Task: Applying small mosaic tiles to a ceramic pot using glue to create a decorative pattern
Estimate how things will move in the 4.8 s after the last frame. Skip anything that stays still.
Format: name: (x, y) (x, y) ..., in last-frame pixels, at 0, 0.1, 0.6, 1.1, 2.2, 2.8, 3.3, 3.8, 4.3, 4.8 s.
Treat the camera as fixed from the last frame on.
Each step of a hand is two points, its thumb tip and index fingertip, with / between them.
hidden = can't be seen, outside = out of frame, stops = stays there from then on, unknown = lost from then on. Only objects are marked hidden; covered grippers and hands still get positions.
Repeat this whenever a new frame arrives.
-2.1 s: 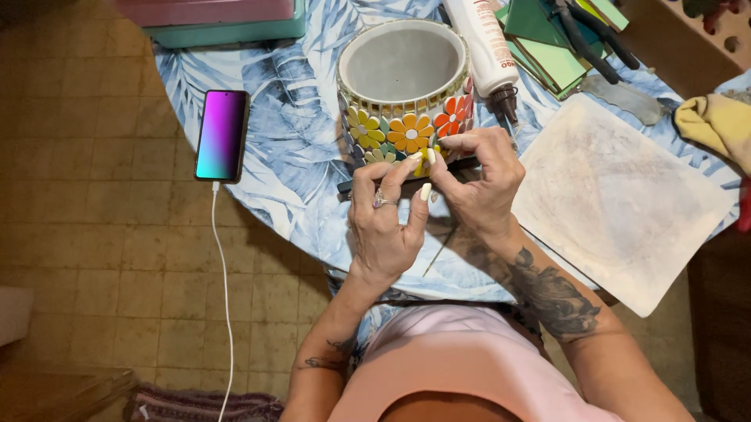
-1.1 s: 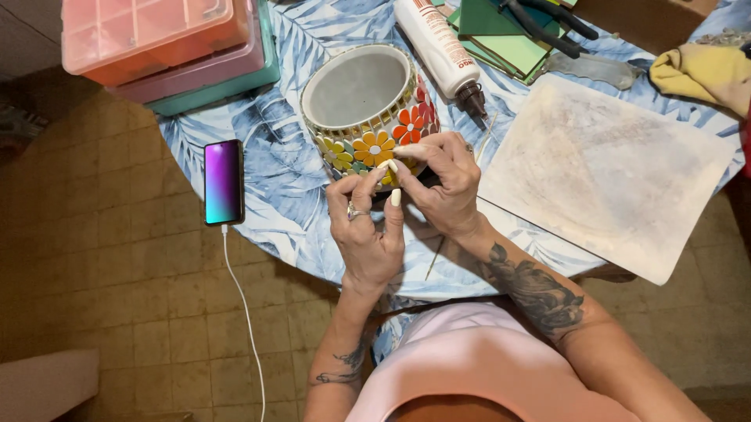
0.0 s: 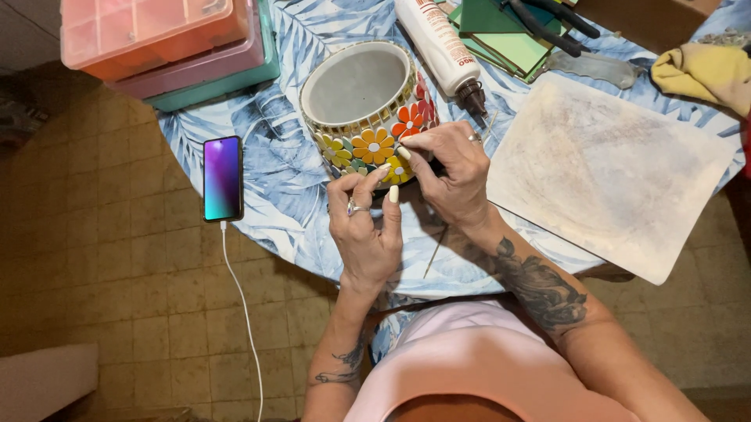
left hand: (389, 189)/(381, 170) (389, 189)/(382, 170) (388, 190)/(384, 172) (387, 191)/(383, 173) (393, 188)/(389, 166) (394, 189)/(387, 167) (370, 179)/(363, 148) (363, 159)/(358, 113) (391, 160)/(359, 113) (396, 160)/(360, 113)
right hand: (401, 146)/(403, 141) (399, 147)/(402, 140) (410, 146)/(403, 147) (410, 146)/(407, 148) (407, 156)/(409, 151) (404, 153)/(414, 146) (410, 163)/(417, 146) (405, 184)/(396, 152) (423, 170)/(425, 142) (418, 172)/(415, 147)

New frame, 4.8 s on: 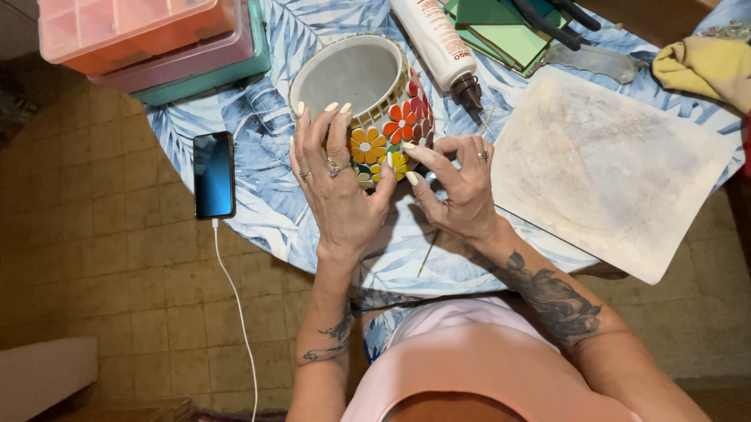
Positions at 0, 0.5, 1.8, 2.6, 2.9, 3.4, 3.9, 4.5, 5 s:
right hand: (409, 174)/(406, 148) (409, 174)/(405, 149) (404, 178)/(404, 149) (400, 182)/(395, 160) (403, 182)/(401, 158) (407, 175)/(405, 147) (403, 182)/(396, 161) stops

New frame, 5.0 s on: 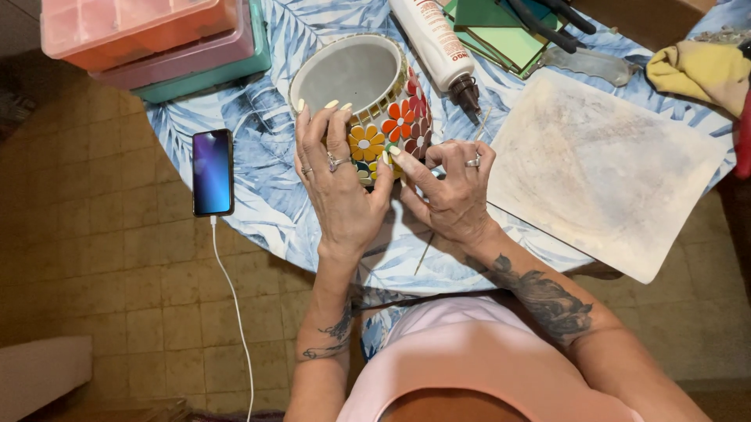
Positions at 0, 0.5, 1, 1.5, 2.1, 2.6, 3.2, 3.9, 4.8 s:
small green leaf-shaped tile: hidden hidden (429, 175) (431, 172) (432, 161) (414, 157) (391, 145) stops
left hand: (381, 161)/(346, 110) (382, 161)/(348, 111) (343, 195)/(316, 158) (390, 238)/(389, 215) (401, 233)/(409, 220) (399, 237)/(408, 226) (395, 237)/(403, 229) (398, 236)/(406, 228) (401, 239)/(410, 231)
right hand: (404, 177)/(396, 156) (404, 179)/(394, 152) (496, 161)/(494, 140) (437, 176)/(436, 173) (439, 174)/(435, 163) (422, 158)/(422, 146) (400, 144)/(399, 141) (403, 137)/(404, 137) (405, 142)/(408, 135)

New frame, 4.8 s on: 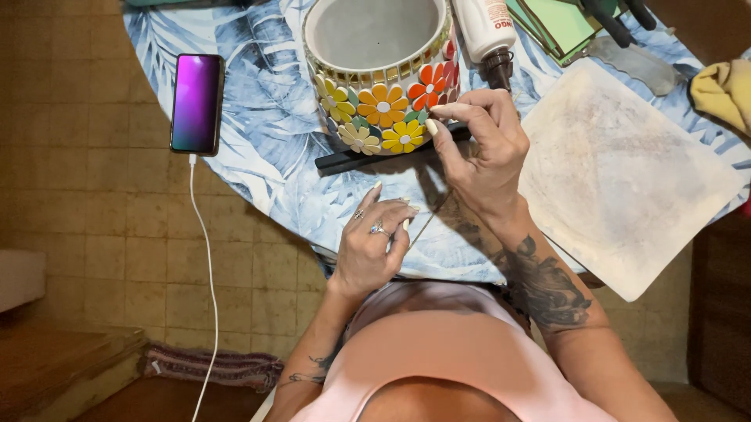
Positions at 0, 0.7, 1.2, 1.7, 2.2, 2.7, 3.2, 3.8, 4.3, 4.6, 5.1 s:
white glue bottle with dark nozzle: (485, 26) (485, 26) (485, 26) (485, 26) (485, 26) outside (694, 31) (640, 169) (631, 171) (637, 180) (646, 191)
small green leaf-shaped tile: (422, 116) (419, 117) (419, 122) (446, 230) (456, 233) (463, 233) (461, 221) (458, 205) stops
left hand: (403, 221)/(414, 214) (402, 225)/(412, 216) (402, 224)/(415, 214) (437, 228)/(448, 214) (449, 233)/(455, 208) (457, 230)/(458, 207) (459, 212)/(462, 182) (468, 209)/(465, 185) stops
right hand: (433, 116)/(439, 109) (426, 117)/(435, 114) (419, 124)/(429, 128) (440, 231)/(444, 233) (503, 49)/(525, 37) (484, 25)/(519, 5) (616, 150)/(633, 73) (588, 203)/(631, 135) (576, 202)/(646, 149) (580, 218)/(643, 165) (588, 229)/(634, 180)

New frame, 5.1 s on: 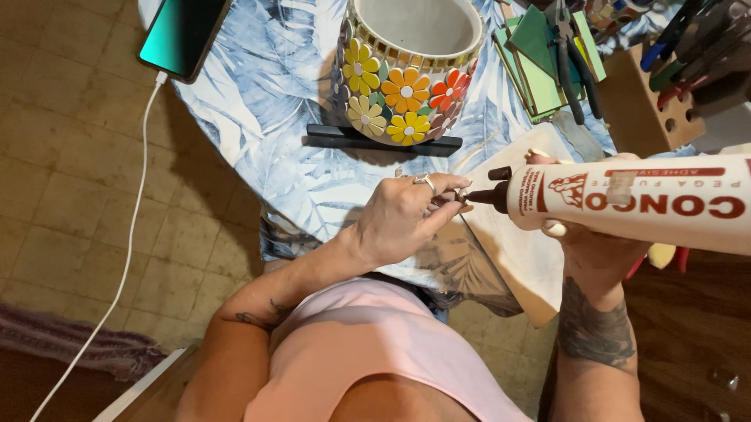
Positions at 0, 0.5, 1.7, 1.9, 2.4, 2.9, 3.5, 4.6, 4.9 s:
white glue bottle with dark nozzle: (636, 199) (637, 204) (510, 47) (498, 45) stops
small green leaf-shaped tile: (462, 193) (463, 195) (446, 192) (437, 188) (451, 194) (445, 175) (447, 110) stops
left hand: (458, 202)/(463, 182) (461, 204)/(461, 185) (438, 202)/(435, 196) (434, 202)/(430, 196) (442, 203)/(450, 199) (436, 184)/(435, 177) (405, 189)/(389, 165) (407, 175)/(397, 166) (408, 176)/(401, 171)
right hand: (575, 228)/(619, 195) (574, 228)/(594, 189) (509, 57)/(528, 61) (517, 99)/(539, 75) (452, 209)/(458, 198) (445, 176)/(447, 179) (445, 117)/(451, 110) stops

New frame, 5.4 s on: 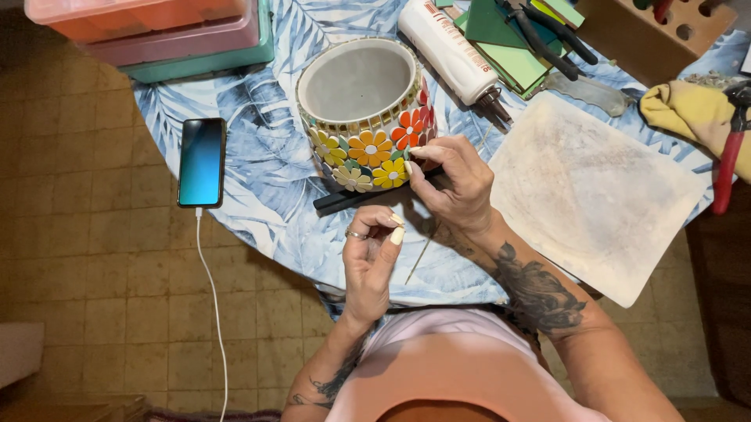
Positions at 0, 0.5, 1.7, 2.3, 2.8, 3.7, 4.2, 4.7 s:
flower mosaic ceramic pot: (366, 116) (366, 116) (366, 116) (366, 116) (366, 116) (373, 131) stops
left hand: (397, 230)/(391, 229) (398, 232)/(394, 230) (404, 231)/(399, 230) (399, 234)/(395, 235) (396, 242)/(391, 240) (379, 219)/(326, 203) (388, 220)/(335, 204) (389, 216)/(336, 195)
right hand: (409, 159)/(415, 152) (410, 161)/(414, 153) (412, 171)/(413, 157) (396, 196)/(403, 154) (396, 197)/(404, 152) (436, 167)/(454, 105) (418, 186)/(433, 121) (424, 175)/(445, 100)

